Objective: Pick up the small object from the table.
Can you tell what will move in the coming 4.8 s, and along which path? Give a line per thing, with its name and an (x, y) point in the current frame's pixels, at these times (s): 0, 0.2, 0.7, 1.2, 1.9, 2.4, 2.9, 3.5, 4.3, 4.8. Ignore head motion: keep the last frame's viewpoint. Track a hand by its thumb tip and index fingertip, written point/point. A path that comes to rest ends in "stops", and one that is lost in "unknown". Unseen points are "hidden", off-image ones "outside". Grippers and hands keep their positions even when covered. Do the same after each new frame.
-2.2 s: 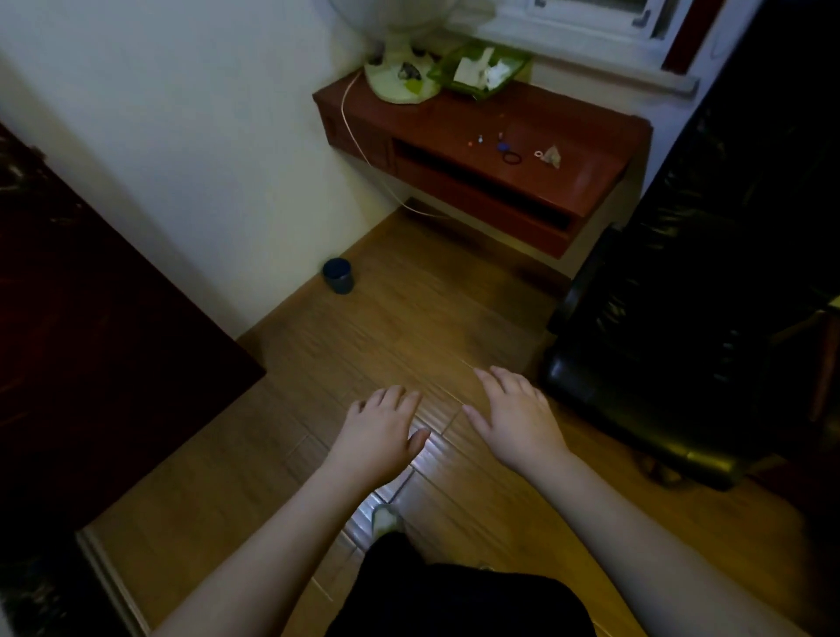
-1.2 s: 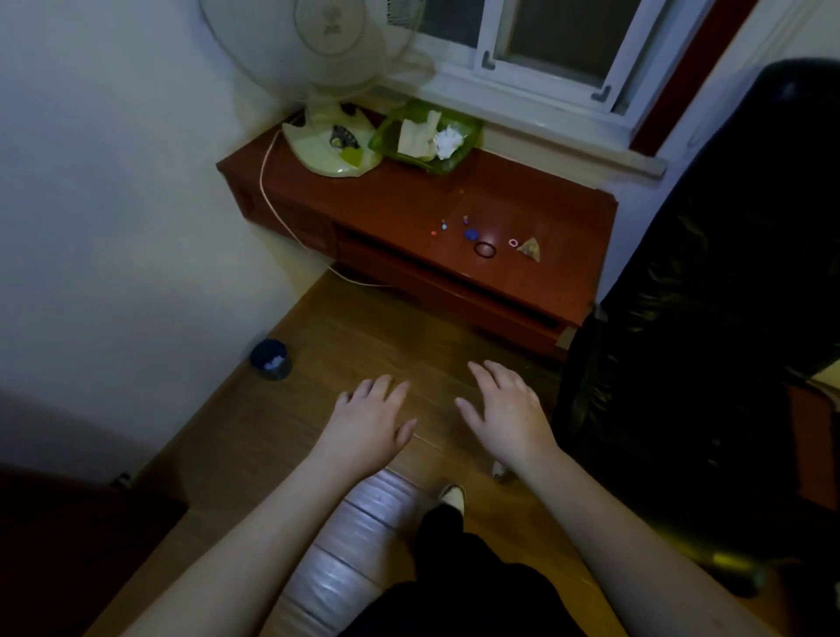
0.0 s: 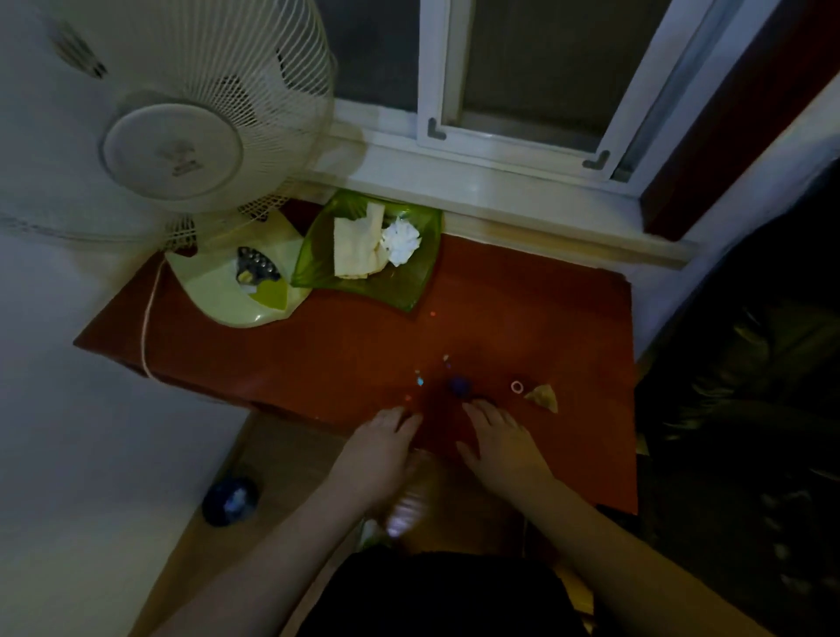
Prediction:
blue flower-shaped ornament: (458, 386) (458, 386) (458, 386) (458, 386) (451, 386) (461, 378) (442, 363) (447, 363) (436, 363) (486, 341)
left hand: (424, 447)/(419, 407) (418, 429)/(421, 395) (403, 405)/(415, 372) (420, 386)/(425, 376) (391, 416)/(401, 401) (387, 418)/(400, 403) (381, 411)/(396, 394) (355, 411)/(371, 393) (362, 409)/(380, 392) (430, 404)/(439, 395)
right hand: (457, 439)/(466, 398) (442, 424)/(453, 392) (479, 397)/(478, 374) (507, 385)/(499, 373) (445, 394)/(447, 362) (456, 379)/(464, 372) (437, 360)/(432, 361) (430, 377)/(423, 380) (432, 357)/(422, 352) (476, 325)/(467, 326)

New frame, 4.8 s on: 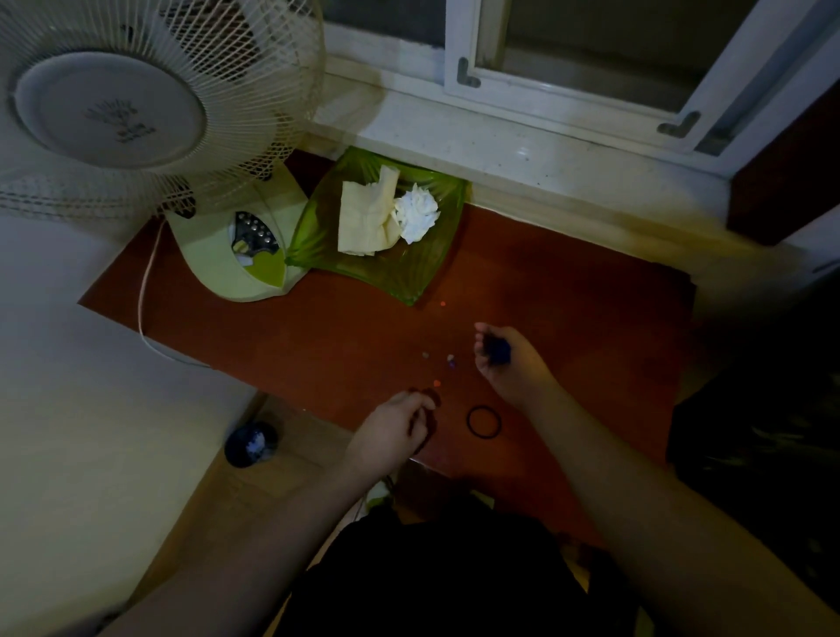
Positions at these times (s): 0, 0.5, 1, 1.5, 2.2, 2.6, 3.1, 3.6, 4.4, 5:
blue flower-shaped ornament: (496, 349) (559, 362) (579, 374) (599, 382) (595, 384) (598, 380) (581, 378) hidden hidden hidden
black hair tie: (483, 422) (487, 423) (515, 410) (515, 384) hidden hidden hidden hidden hidden hidden
triangular tea bag: (557, 418) (557, 418) (557, 418) (557, 418) (557, 418) (557, 418) (545, 429) (429, 414) hidden hidden
left hand: (421, 416)/(434, 406) (482, 438)/(489, 400) (512, 399)/(510, 388) (533, 390)/(525, 385) (522, 395)/(524, 393) (559, 392)/(551, 392) (550, 424)/(536, 408) (446, 415)/(446, 412) (391, 370)/(389, 408) (393, 375)/(403, 392)
right hand: (487, 329)/(477, 330) (548, 332)/(535, 340) (568, 345)/(555, 346) (588, 354)/(576, 349) (582, 356)/(571, 352) (590, 348)/(575, 348) (571, 342)/(554, 349) (442, 362)/(448, 343) (466, 354)/(454, 357) (427, 367)/(449, 380)

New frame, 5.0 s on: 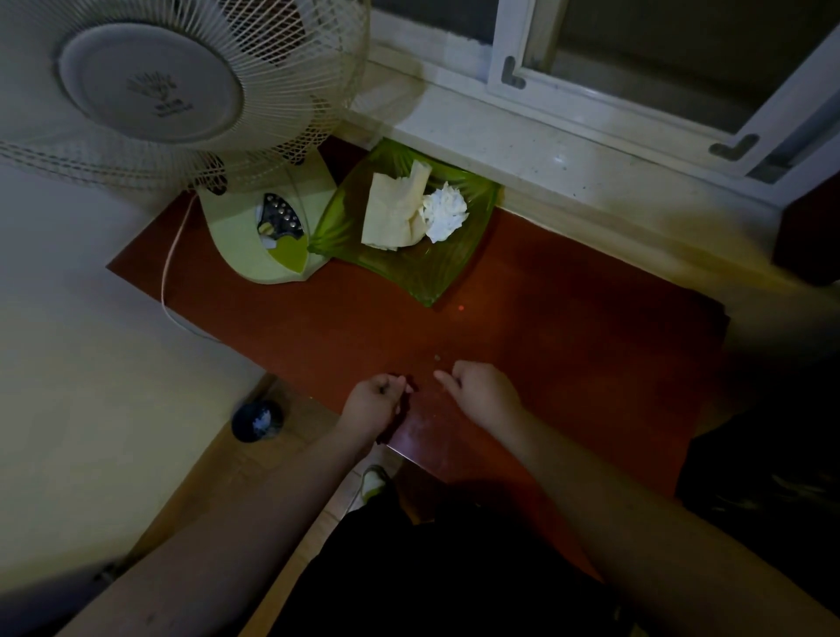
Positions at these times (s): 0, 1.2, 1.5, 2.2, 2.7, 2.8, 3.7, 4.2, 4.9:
blue flower-shaped ornament: hidden hidden hidden (479, 336) (495, 344) (498, 346) (530, 361) (583, 400) (643, 619)
black hair tie: hidden hidden hidden hidden hidden hidden hidden (445, 423) (493, 477)
left hand: (402, 374)/(411, 393) (381, 373)/(388, 392) (370, 374)/(377, 394) (370, 364)/(378, 382) (366, 369)/(374, 387) (364, 369)/(371, 388) (407, 370)/(409, 396) (465, 390)/(467, 397) (521, 465)/(535, 470)
right hand: (437, 370)/(458, 386) (443, 336)/(442, 356) (425, 353)/(446, 342) (479, 320)/(470, 324) (452, 289)/(472, 312) (452, 293)/(471, 309) (526, 337)/(521, 335) (586, 377)/(585, 375) (661, 586)/(660, 594)

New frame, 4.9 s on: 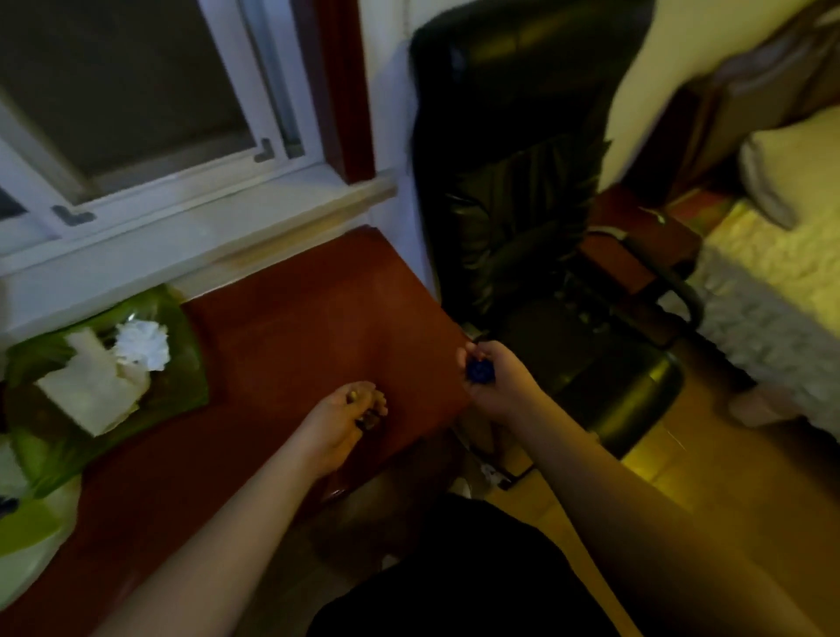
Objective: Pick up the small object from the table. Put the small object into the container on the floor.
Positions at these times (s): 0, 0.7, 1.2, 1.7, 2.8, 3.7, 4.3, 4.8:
blue flower-shaped ornament: (480, 372) (750, 520) outside outside outside outside outside outside
black hair tie: (366, 422) (587, 468) (835, 603) outside outside outside outside (808, 390)
left hand: (368, 395)/(378, 388) (615, 445)/(606, 463) outside outside outside outside outside (814, 390)/(809, 388)
right hand: (469, 351)/(470, 353) (744, 489)/(757, 495) outside outside outside outside outside outside

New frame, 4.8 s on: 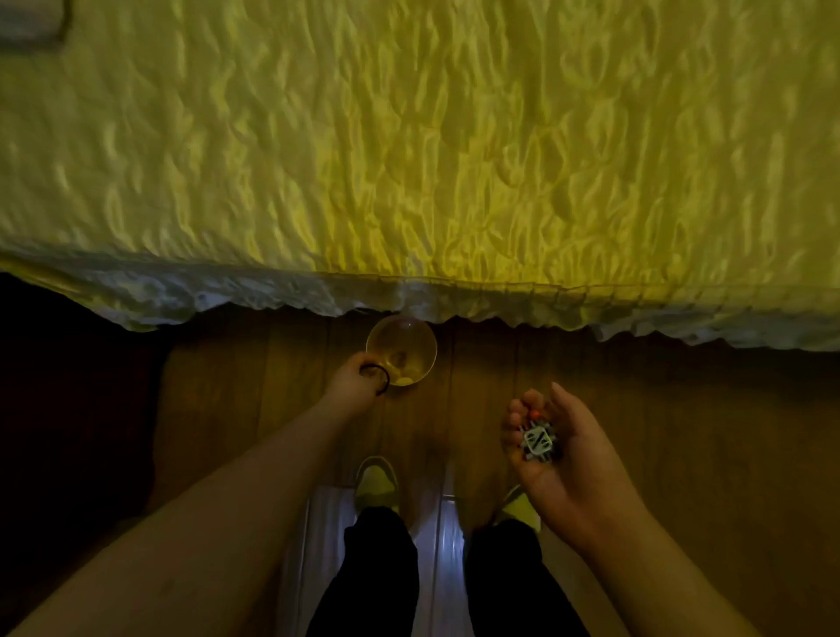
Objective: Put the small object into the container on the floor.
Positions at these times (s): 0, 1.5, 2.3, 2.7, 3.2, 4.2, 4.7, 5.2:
blue flower-shaped ornament: (538, 440) hidden hidden hidden hidden outside outside outside
left hand: (379, 376)/(379, 364) (648, 629)/(617, 529) unknown

